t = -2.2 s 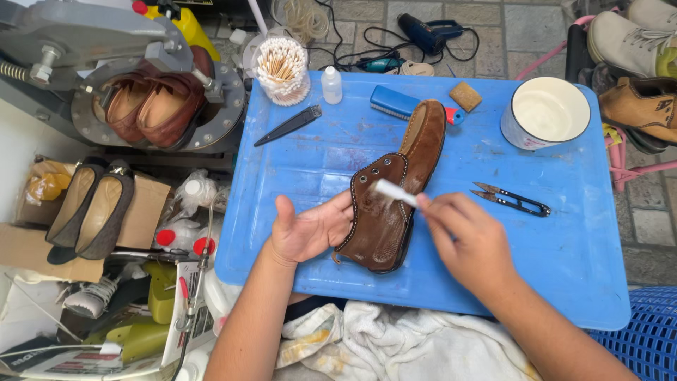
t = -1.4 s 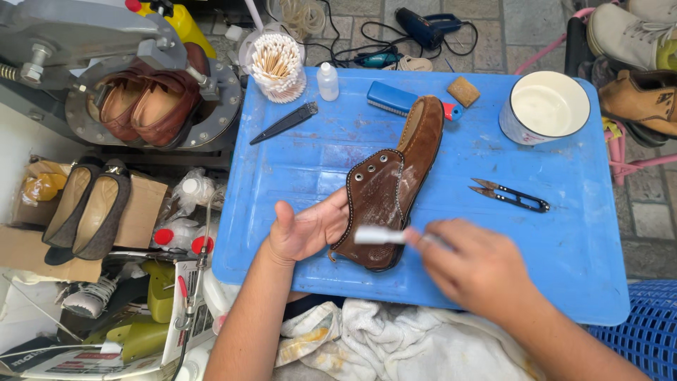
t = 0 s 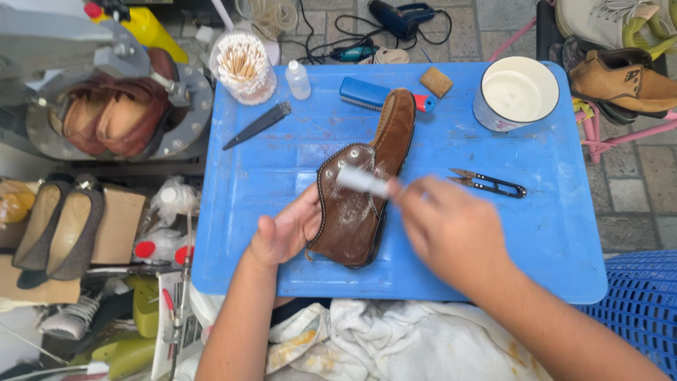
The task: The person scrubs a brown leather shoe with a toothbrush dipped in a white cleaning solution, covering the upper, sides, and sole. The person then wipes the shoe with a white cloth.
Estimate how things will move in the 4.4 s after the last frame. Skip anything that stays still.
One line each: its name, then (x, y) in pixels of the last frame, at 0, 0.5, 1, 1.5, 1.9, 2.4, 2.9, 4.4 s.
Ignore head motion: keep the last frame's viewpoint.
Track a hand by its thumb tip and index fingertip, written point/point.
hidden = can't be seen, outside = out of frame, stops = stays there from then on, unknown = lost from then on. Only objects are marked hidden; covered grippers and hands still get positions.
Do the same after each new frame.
brown leather shoe with eyelets: (363, 183) (363, 185) (357, 187) (355, 194) (361, 196) (360, 195) (361, 198) (367, 195)
white toothbrush: (388, 189) (411, 192) (504, 139) (553, 102) (461, 186) (379, 255) (404, 232) (381, 200)
left hand: (257, 223)/(343, 176) (257, 217)/(341, 176) (264, 209)/(331, 175) (309, 195)/(337, 204) (316, 193)/(340, 199) (312, 189)/(339, 192) (306, 190)/(339, 199) (312, 245)/(347, 195)
right hand: (404, 209)/(396, 191) (418, 220)/(411, 209) (508, 150)/(513, 152) (568, 113)/(558, 104) (470, 203)/(471, 183) (399, 260)/(390, 247) (411, 250)/(403, 234) (399, 214)/(387, 194)

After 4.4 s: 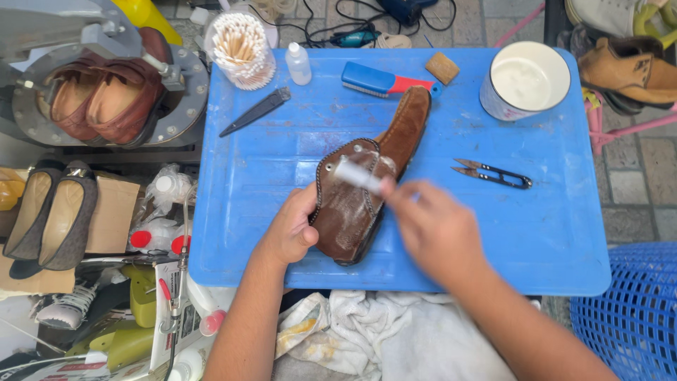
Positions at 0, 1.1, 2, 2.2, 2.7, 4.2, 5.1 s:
brown leather shoe with eyelets: (366, 182) (361, 180) (361, 184) (358, 182) (369, 187) (308, 166) (304, 168)
white toothbrush: (381, 186) (429, 162) (441, 133) (390, 205) (400, 194) (486, 195) (476, 196)
stained white cloth: (386, 337) (386, 337) (386, 337) (386, 337) (386, 337) (386, 337) (357, 310)
left hand: (310, 235)/(346, 182) (310, 243)/(344, 177) (305, 234)/(347, 189) (315, 183)/(342, 184) (324, 180)/(354, 188) (279, 170)/(301, 185) (260, 171)/(292, 185)
right hand: (400, 201)/(387, 180) (441, 184)/(428, 171) (453, 155)/(447, 137) (405, 224)/(392, 202) (411, 212)/(409, 202) (495, 204)/(500, 183) (435, 254)/(436, 246)

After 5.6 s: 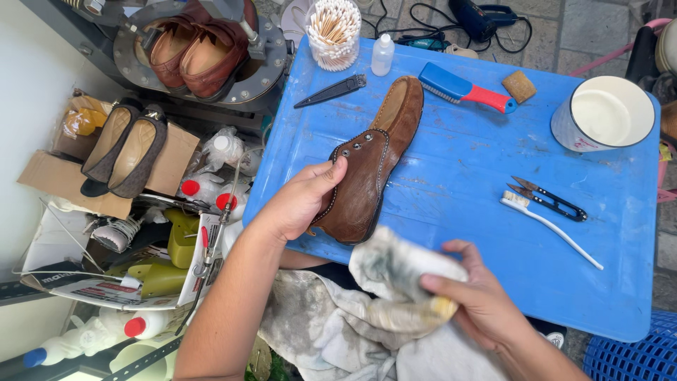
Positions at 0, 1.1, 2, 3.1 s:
brown leather shoe with eyelets: (367, 164) (387, 155) (357, 195) (369, 180)
stained white cloth: (379, 312) (361, 281) (355, 302) (337, 296)
left hand: (340, 158)/(366, 174) (340, 175)/(367, 185) (325, 191)/(342, 210) (237, 199)/(228, 194)
right hand: (434, 272)/(437, 253) (366, 263)/(356, 218) (379, 280)/(373, 263) (358, 332)/(336, 320)

